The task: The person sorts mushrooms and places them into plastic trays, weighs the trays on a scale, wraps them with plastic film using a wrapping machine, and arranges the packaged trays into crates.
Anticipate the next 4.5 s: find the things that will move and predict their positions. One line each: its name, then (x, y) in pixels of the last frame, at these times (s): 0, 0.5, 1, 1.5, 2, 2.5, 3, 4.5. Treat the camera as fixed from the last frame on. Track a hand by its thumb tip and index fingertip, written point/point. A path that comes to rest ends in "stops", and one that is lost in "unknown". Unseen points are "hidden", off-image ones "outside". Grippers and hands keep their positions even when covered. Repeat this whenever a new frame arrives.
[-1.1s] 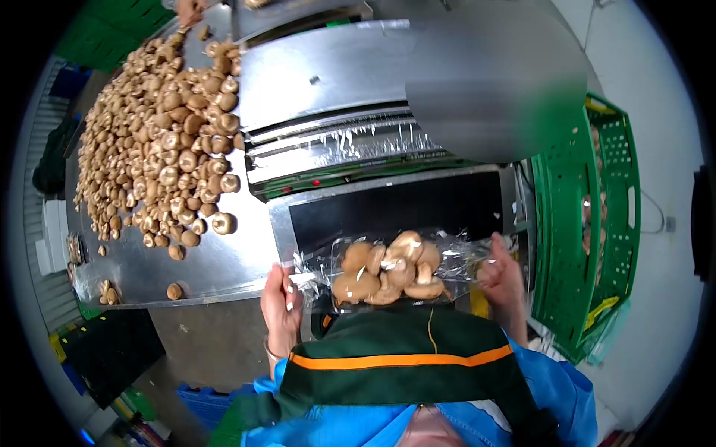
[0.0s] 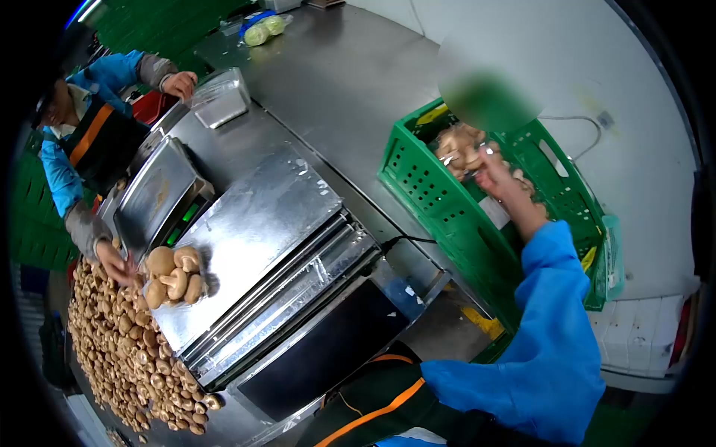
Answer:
clear tray of mushrooms: (462, 151) (447, 143) hidden hidden hidden hidden hidden (469, 154)
clear tray of mushrooms: (174, 276) (174, 276) (218, 266) (219, 265) (219, 265) (227, 266) (310, 375) (552, 179)
clear plastic wrapping film: (285, 307) (285, 307) (285, 307) (282, 286) (177, 258) (270, 309) stops
left hand: outside/(269, 437) (127, 288)/(117, 273) (206, 311)/(196, 296) (216, 350)/(214, 361) (85, 313)/(90, 297) (161, 288)/(189, 282) (226, 423)/(249, 398) (405, 374)/(405, 356)
right hand: (481, 146)/(475, 158) (444, 165)/(439, 157) (225, 290)/(197, 259) (304, 276)/(322, 272) (184, 135)/(168, 142) (224, 222)/(237, 236) (317, 348)/(310, 341) (589, 170)/(564, 163)

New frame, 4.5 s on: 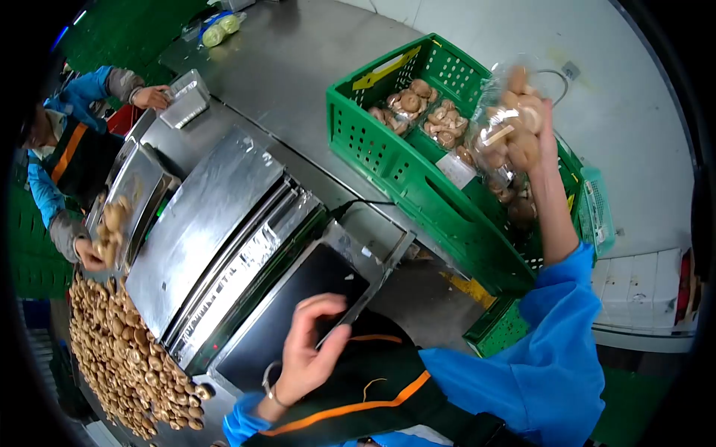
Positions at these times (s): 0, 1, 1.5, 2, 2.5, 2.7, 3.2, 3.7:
clear tray of mushrooms: (509, 125) (395, 100) (402, 102) stops
clear tray of mushrooms: (110, 231) (152, 252) (177, 241) (180, 249) (180, 249) (180, 249) (187, 292) (272, 329)
clear plastic wrapping film: (233, 279) (233, 279) (233, 279) (231, 287) (125, 267) (195, 239) (203, 268) (217, 304)
left hand: (344, 329)/(339, 307) (139, 295)/(133, 275) (158, 287)/(154, 267) (186, 328)/(185, 337) (68, 325)/(71, 323) (142, 243)/(152, 239) (121, 316)/(150, 291) (216, 368)/(229, 368)
right hand: (540, 103)/(510, 100) (346, 91)/(341, 84) (194, 214)/(200, 205) (249, 255)/(266, 243) (116, 136)/(107, 148) (168, 203)/(172, 206) (176, 233)/(194, 236) (297, 284)/(296, 279)

